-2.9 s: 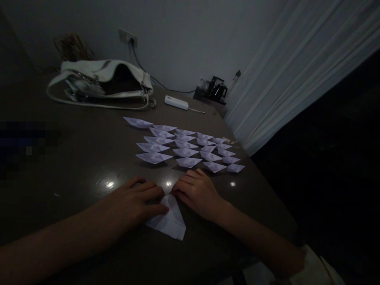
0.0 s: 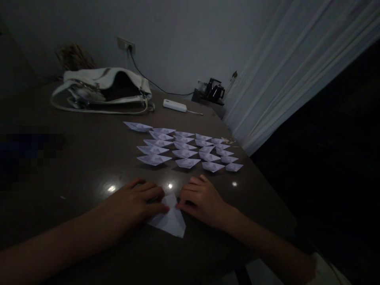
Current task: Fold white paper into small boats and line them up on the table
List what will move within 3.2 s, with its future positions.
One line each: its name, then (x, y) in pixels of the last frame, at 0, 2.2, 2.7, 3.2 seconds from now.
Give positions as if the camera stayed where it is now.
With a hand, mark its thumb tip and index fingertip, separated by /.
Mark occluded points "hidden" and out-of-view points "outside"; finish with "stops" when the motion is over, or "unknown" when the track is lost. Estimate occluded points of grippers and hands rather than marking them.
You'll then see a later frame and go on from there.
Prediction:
folded white paper: (169, 217) (160, 201) stops
right hand: (175, 206)/(182, 204) (168, 202)/(168, 205) (167, 198)/(166, 198) (166, 197)/(165, 198)

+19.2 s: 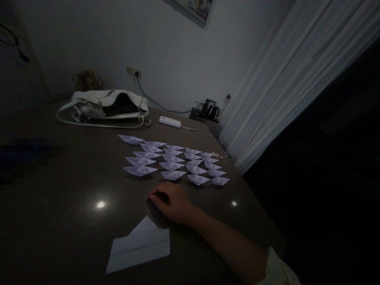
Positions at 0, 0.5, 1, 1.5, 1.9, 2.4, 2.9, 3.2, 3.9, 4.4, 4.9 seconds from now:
folded white paper: (141, 245) (141, 245) (145, 228) (145, 205) (151, 196) (148, 194) (147, 195) (147, 197) (145, 190) stops
right hand: (152, 199)/(149, 201) (152, 199)/(149, 200) (146, 238)/(144, 227) (154, 205)/(150, 198) (155, 199)/(157, 180) (157, 186)/(161, 182) (157, 188)/(157, 189) (155, 187)/(157, 184) (153, 194)/(159, 164) (151, 194)/(151, 177) (154, 191)/(152, 183)

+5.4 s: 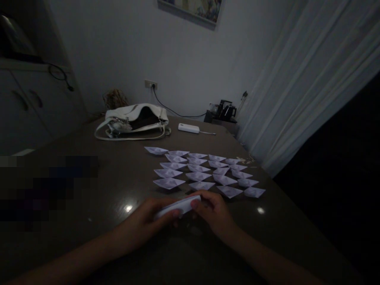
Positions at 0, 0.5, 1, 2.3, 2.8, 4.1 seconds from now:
folded white paper: (180, 207) (181, 207) (177, 228) (173, 238) (174, 237) (166, 247)
left hand: (181, 211)/(187, 209) (182, 209)/(187, 216) (185, 217)/(183, 236) (187, 221)/(192, 247) (187, 219)/(191, 242) (189, 218)/(190, 251)
right hand: (190, 202)/(186, 202) (191, 200)/(188, 199) (184, 212)/(180, 214) (186, 213)/(177, 223) (185, 211)/(183, 215) (181, 214)/(183, 222)

